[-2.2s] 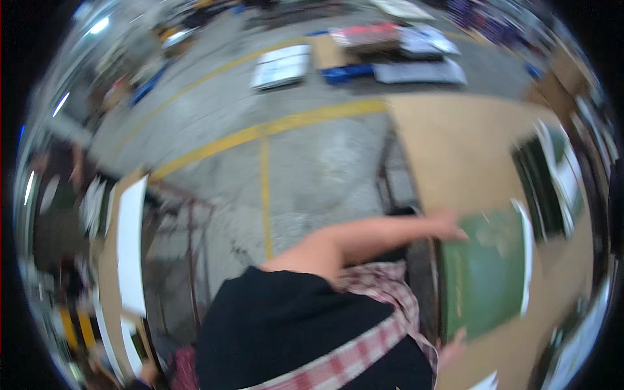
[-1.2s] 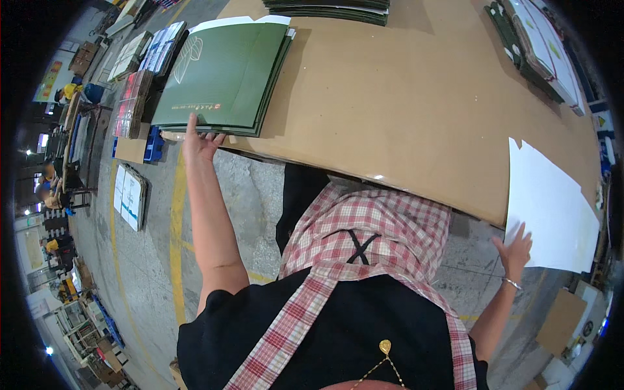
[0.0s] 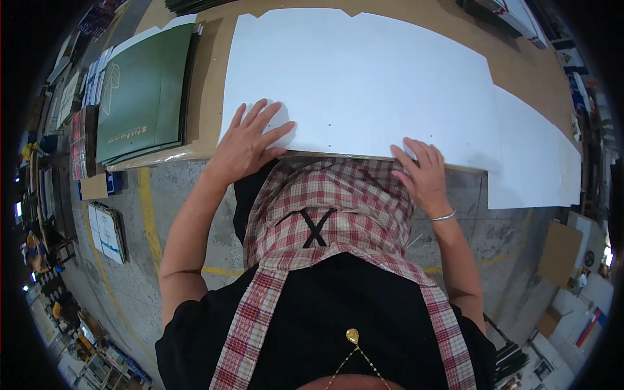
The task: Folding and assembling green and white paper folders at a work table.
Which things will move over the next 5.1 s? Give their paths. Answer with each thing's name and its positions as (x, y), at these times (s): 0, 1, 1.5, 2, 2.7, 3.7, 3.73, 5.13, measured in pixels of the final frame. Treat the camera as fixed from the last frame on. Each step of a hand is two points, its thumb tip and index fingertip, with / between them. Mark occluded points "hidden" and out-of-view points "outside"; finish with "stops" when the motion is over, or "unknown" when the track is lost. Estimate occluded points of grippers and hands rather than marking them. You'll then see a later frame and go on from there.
green and white paper bag sheet: (359, 88) (366, 83) (345, 79) (376, 77) (381, 92) (332, 81) (332, 80) (320, 91)
left hand: (278, 151)/(293, 122) (319, 116)/(316, 90) (277, 115)/(278, 115) (306, 131)/(320, 95) (294, 146)/(323, 110) (343, 135)/(380, 114) (345, 133)/(381, 114) (365, 147)/(375, 114)
right hand: (396, 173)/(396, 147) (381, 150)/(378, 138) (333, 161)/(319, 136) (388, 148)/(390, 135) (433, 153)/(423, 160) (389, 159)/(394, 130) (389, 159)/(394, 131) (388, 157)/(385, 133)

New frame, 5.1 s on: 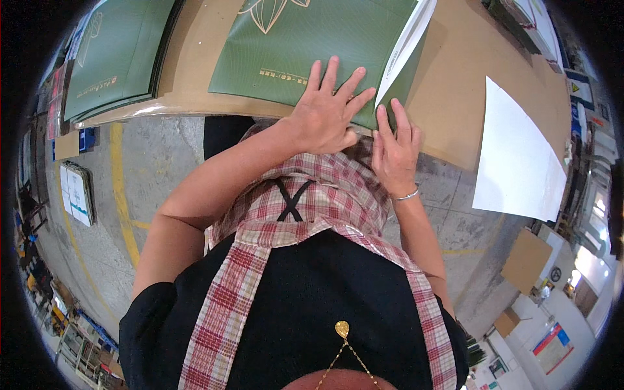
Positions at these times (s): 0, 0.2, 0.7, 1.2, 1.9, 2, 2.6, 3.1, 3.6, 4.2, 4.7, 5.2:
green and white paper bag sheet: (320, 51) (313, 49) (309, 49) (312, 48) (312, 50) (314, 51) (313, 50) (309, 54) (319, 47) (319, 41) (367, 57) (381, 56)
left hand: (355, 119)/(373, 87) (373, 120)/(367, 79) (371, 119)/(368, 78) (374, 122)/(369, 79) (376, 44)/(372, 13) (376, 45)/(373, 14) (374, 47)/(373, 17) (364, 40)/(370, 16) (357, 50)/(363, 32) (319, 93)/(335, 62) (321, 125)/(338, 84) (313, 123)/(332, 82)
right hand: (378, 134)/(380, 109) (378, 134)/(380, 107) (382, 103)/(399, 69) (399, 64)/(417, 36) (394, 64)/(410, 38) (396, 56)/(413, 32) (395, 45)/(408, 25) (376, 22)/(397, 5) (398, 106)/(414, 75) (423, 148)/(449, 122) (497, 175)/(504, 168) (474, 180)/(479, 172)

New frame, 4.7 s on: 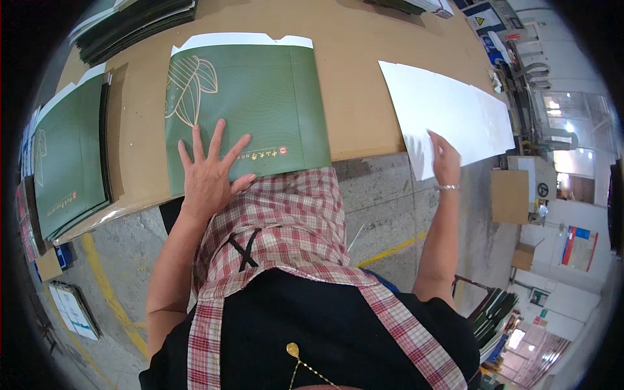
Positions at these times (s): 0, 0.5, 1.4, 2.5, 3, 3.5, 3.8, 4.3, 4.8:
green and white paper bag sheet: (246, 109) (248, 105) (191, 185) stops
green and white paper bag sheet: (447, 115) (442, 114) (272, 95) (242, 103) (240, 99) (238, 101) (243, 97) (245, 98) (225, 109)
left hand: (251, 176)/(248, 135) (245, 177)/(244, 135) (252, 210)/(249, 190) (205, 185)/(201, 174) (199, 160)/(189, 160) (192, 162)/(188, 137) (126, 167)/(97, 168) (148, 164)/(157, 158) (181, 179)/(170, 174)
right hand: (429, 140)/(433, 130) (412, 156)/(414, 146) (331, 171)/(317, 154) (299, 171)/(291, 160) (303, 145)/(300, 135) (277, 164)/(258, 149) (272, 175)/(251, 157) (273, 181)/(249, 155) (208, 215)/(185, 192)

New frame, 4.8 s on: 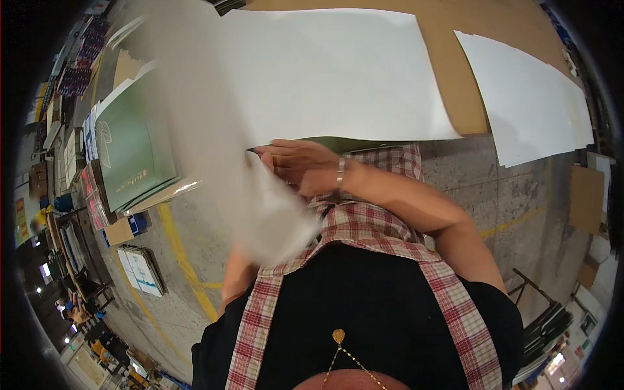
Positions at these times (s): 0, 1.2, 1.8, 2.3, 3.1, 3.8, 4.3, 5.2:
green and white paper bag sheet: (297, 86) (333, 80) (327, 75) (322, 80) (304, 86) stops
left hand: (255, 154)/(245, 150) (285, 150)/(302, 109) (315, 144)/(335, 109) (332, 137)/(356, 104) (340, 126)/(367, 109) (340, 133)/(369, 112) (368, 137)/(355, 102) (371, 133)/(357, 95)
right hand: (283, 190)/(259, 167) (406, 150)/(406, 157) (405, 133)/(404, 144) (401, 142)/(408, 120) (384, 145)/(381, 116) (383, 147)/(379, 117) (382, 146)/(377, 115) (378, 111)/(378, 75)

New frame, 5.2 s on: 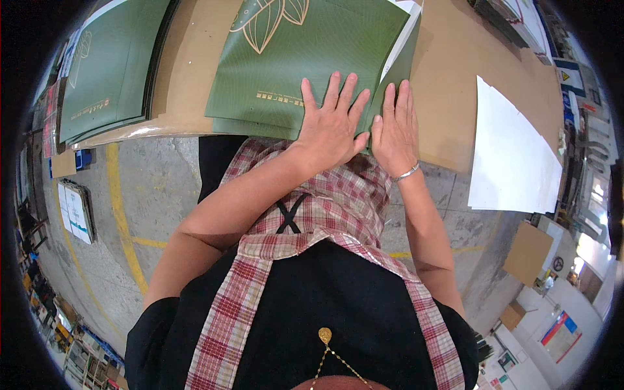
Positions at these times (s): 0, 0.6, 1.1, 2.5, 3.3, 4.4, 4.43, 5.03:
green and white paper bag sheet: (312, 60) (311, 63) (308, 64) (312, 75) (315, 61) (342, 66) (343, 67) hidden
green and white paper bag sheet: (514, 151) (514, 151) (514, 151) (514, 151) (514, 151) (514, 151) (517, 165) (390, 96)
left hand: (363, 134)/(365, 92) (365, 136)/(366, 93) (371, 78)/(365, 54) unknown
right hand: (377, 115)/(393, 82) (386, 76)/(404, 48) (385, 81)/(401, 52) (386, 43)/(395, 22) (398, 147)/(409, 127) (463, 190)/(482, 180) (464, 191)/(480, 181) (271, 184)/(262, 113)

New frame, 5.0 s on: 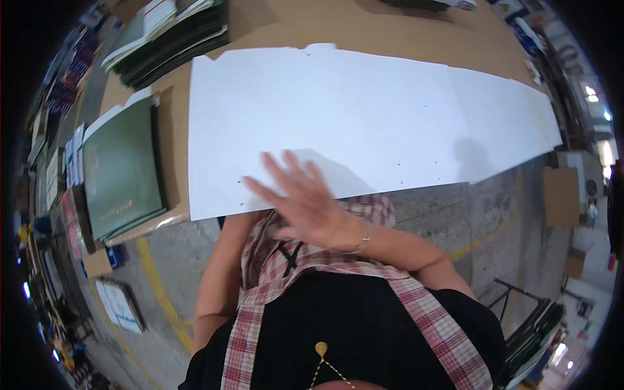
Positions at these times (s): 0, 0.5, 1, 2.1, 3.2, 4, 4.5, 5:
green and white paper bag sheet: (327, 127) (294, 123) (292, 110) (253, 115) (310, 113) (299, 113) (292, 112) (286, 116)
left hand: (269, 180)/(260, 158) (303, 246)/(309, 226) (264, 170)/(254, 162) (258, 180)/(253, 168) (257, 151)/(251, 134) (313, 171)/(323, 137) (302, 166)/(327, 132) (300, 160)/(331, 132)
right hand: (279, 232)/(248, 177) (355, 177)/(340, 164) (335, 159)/(335, 152) (290, 195)/(266, 176) (323, 177)/(312, 148) (368, 156)/(365, 170) (369, 166)/(374, 139) (368, 157)/(372, 128)

